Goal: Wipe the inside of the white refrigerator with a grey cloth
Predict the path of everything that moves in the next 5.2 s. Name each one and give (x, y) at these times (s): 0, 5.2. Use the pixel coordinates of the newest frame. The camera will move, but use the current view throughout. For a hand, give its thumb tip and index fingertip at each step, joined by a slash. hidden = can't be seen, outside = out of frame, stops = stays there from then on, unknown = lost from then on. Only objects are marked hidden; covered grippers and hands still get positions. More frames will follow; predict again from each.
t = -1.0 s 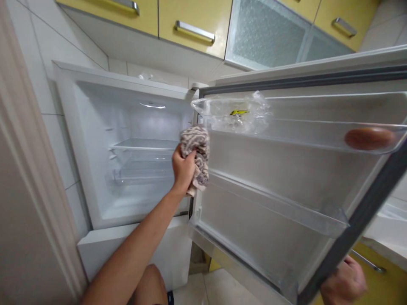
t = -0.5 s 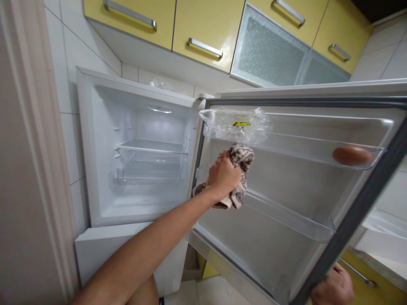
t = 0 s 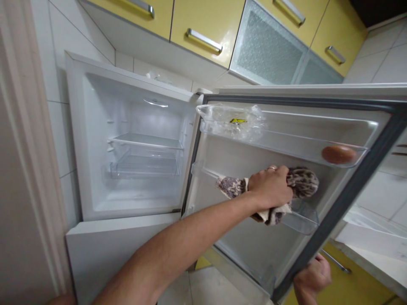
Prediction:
grey patterned cloth: (280, 191) (117, 238)
left hand: (286, 185)/(286, 178) (83, 258)/(102, 244)
right hand: (311, 258)/(309, 252) (115, 245)/(133, 232)

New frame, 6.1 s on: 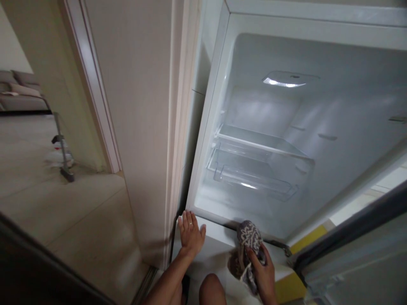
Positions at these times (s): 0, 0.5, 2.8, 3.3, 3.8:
left hand: (202, 225)/(192, 213) (202, 225)/(192, 213) (185, 209)/(182, 207) stops

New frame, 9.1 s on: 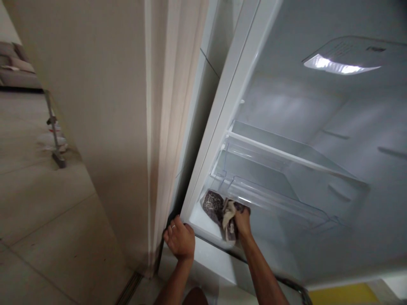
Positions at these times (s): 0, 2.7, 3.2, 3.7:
grey patterned cloth: (220, 213) (241, 137) (266, 145) (298, 156)
right hand: (223, 201)/(227, 198) (240, 144)/(236, 141) unknown

